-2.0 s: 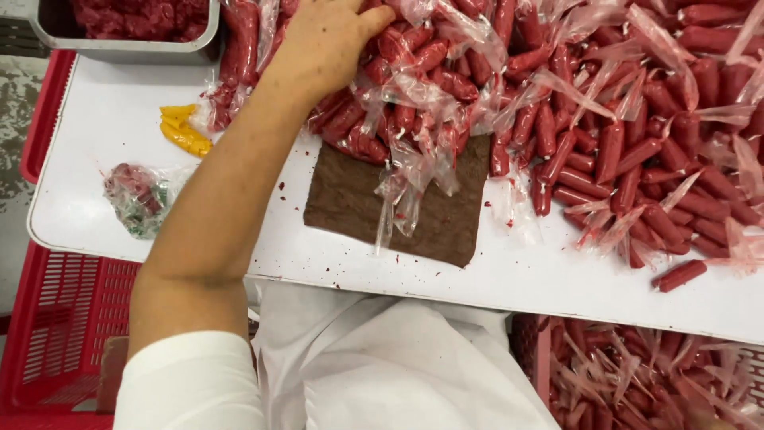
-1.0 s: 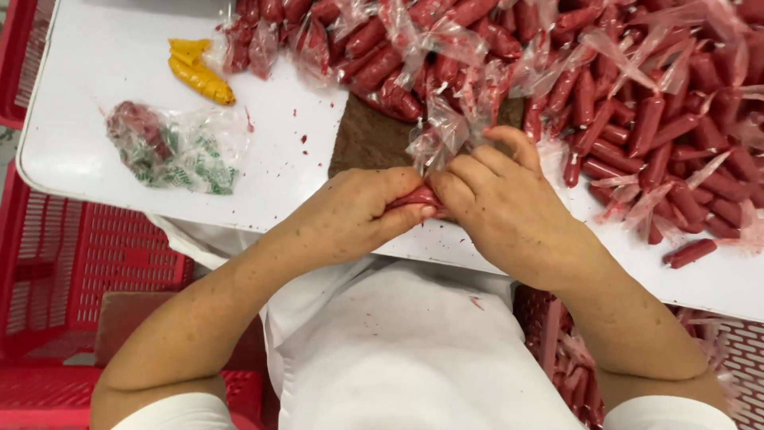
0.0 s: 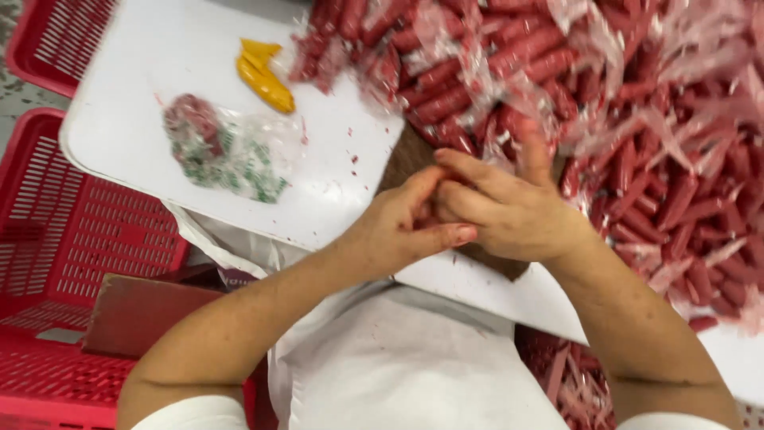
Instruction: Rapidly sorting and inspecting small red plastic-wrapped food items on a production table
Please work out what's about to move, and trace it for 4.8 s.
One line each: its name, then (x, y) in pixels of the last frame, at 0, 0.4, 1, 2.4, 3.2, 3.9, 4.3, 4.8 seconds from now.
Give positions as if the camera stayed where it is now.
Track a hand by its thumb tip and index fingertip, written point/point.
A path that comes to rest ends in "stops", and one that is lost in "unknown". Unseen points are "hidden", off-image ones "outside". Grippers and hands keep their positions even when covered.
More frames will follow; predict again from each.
red sausage in clear plastic casing: (426, 216) (317, 244) (392, 138) (525, 227) (504, 243) (525, 312) hidden hidden
left hand: (465, 242)/(462, 192) (321, 242)/(336, 242) (376, 93)/(389, 114) (537, 265)/(529, 273) (505, 274)/(503, 246) (542, 236)/(547, 243) (538, 23)/outside (519, 246)/(516, 229)
right hand: (456, 214)/(443, 197) outside (410, 144)/(395, 151) (549, 257)/(543, 264) (507, 232)/(515, 226) (520, 289)/(508, 289) (564, 397)/(561, 370) (642, 198)/(608, 177)

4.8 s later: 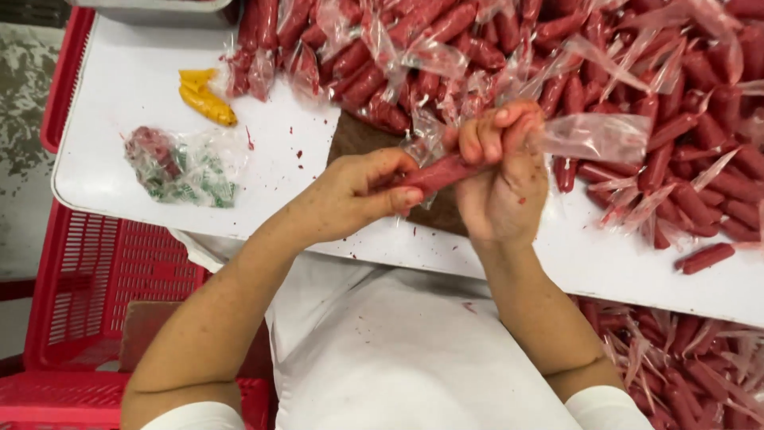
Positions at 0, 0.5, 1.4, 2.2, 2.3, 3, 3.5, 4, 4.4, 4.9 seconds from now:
red sausage in clear plastic casing: (437, 176) (427, 182) (397, 220) (228, 234) (230, 208) (381, 189) (434, 207) (429, 292) (437, 180) (450, 210)
left hand: (422, 193)/(423, 180) (438, 199)/(436, 175) (410, 227)/(395, 223) (226, 229)/(249, 231) (229, 202)/(239, 197) (320, 225)/(337, 217) (401, 275)/(415, 283) (410, 274)/(413, 281) (461, 221)/(466, 231) (463, 247)/(452, 194)
right hand: (530, 121)/(499, 109) (559, 140)/(578, 122) (417, 179)/(418, 195) unknown

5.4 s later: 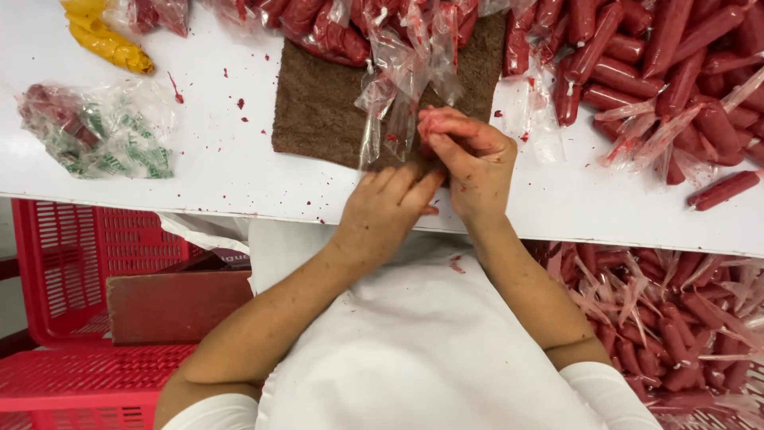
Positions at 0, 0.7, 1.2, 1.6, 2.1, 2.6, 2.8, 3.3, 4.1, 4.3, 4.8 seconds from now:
red sausage in clear plastic casing: (427, 149) (507, 221) hidden hidden hidden hidden hidden hidden hidden hidden hidden
red sausage in clear plastic casing: hidden hidden outside outside (400, 88) (362, 157) (361, 172) (347, 177) (191, 215) (118, 231) (135, 205)
left hand: (440, 202)/(433, 175) (471, 106)/(483, 110) outside outside (421, 119)/(393, 40) (385, 167)/(398, 161) (386, 182)/(369, 188) (367, 190)/(357, 157) (175, 228)/(204, 155) (91, 251)/(137, 222) (137, 207)/(176, 208)
right hand: (428, 136)/(432, 130) (503, 237)/(495, 231) (490, 248)/(475, 207) (410, 36)/(420, 48) (401, 84)/outside (515, 76)/outside (409, 169)/(375, 135) (389, 142)/(374, 157) (291, 142)/(282, 106) (295, 213)/(151, 19) outside

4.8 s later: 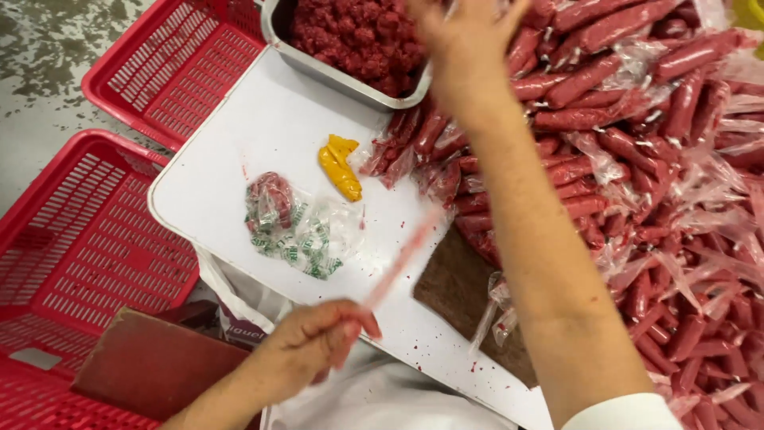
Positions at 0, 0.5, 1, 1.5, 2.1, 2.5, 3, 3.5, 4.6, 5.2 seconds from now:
red sausage in clear plastic casing: (352, 322) (442, 338) (541, 356) (488, 340) (506, 391) (552, 387) (554, 377) (556, 367) hidden hidden
red sausage in clear plastic casing: hidden hidden hidden hidden hidden hidden hidden hidden (630, 296) (573, 358)
left hand: (355, 326)/(375, 336) (494, 238)/(503, 213) (587, 339)/(598, 351) (458, 397)/(457, 412) (505, 391)/(507, 409) (566, 375)/(543, 360) (547, 392)/(535, 355) (558, 358)/(542, 354) (681, 288)/(675, 290) (579, 370)/(567, 331)
right hand: (467, 43)/(405, 4) (476, 248)/(456, 228) (546, 351)/(533, 364) (444, 387)/(441, 380) (554, 392)/(553, 399) (580, 402)/(550, 395) (534, 367)/(533, 351) (527, 350)/(535, 343) (618, 412)/(655, 365) (657, 349)/(642, 348)

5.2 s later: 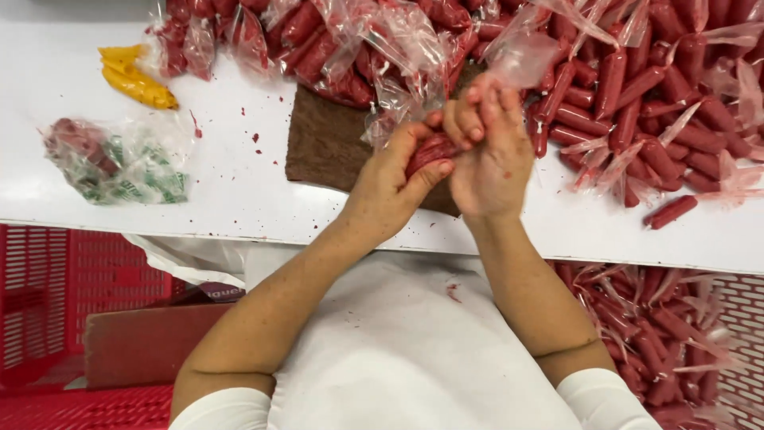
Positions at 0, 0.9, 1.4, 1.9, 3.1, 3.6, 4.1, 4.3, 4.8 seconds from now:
red sausage in clear plastic casing: (430, 154) (421, 249) (345, 198) (149, 187) (412, 270) (438, 182) (439, 185) stops
left hand: (447, 166)/(434, 134) (434, 258)/(434, 221) (367, 216)/(368, 160) (151, 176)/(161, 186) (393, 252)/(400, 251) (428, 170)/(430, 171) (451, 232)/(440, 200) (438, 209)/(429, 166) (439, 241)/(442, 211)
right hand: (490, 93)/(476, 101) (443, 229)/(436, 233) (369, 185)/(375, 170) unknown

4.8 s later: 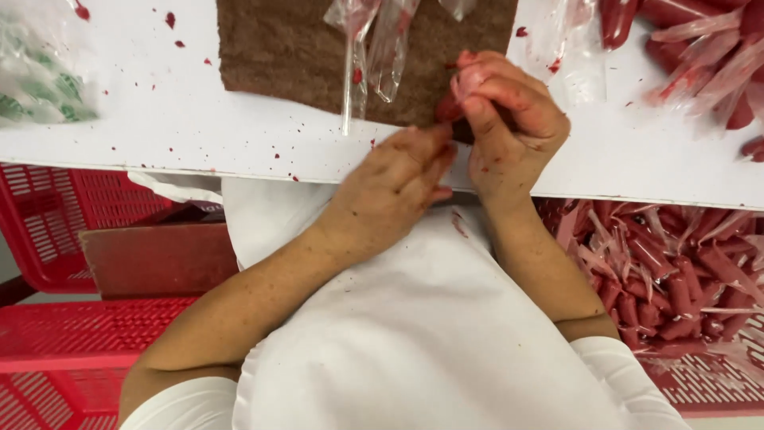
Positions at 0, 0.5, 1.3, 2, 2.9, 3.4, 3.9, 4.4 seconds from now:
red sausage in clear plastic casing: hidden hidden (539, 16) (445, 116) (425, 145) (409, 153) (397, 114) (404, 245)
left hand: (443, 176)/(448, 139) (483, 100)/(516, 127) (545, 65)/(546, 2) outside/(508, 1) unknown
right hand: (465, 103)/(460, 108) (483, 115)/(464, 87) outside (462, 101)/(466, 118) (451, 126)/(430, 121) (440, 133)/(421, 146) (377, 187)/(377, 188) (457, 231)/(452, 232)

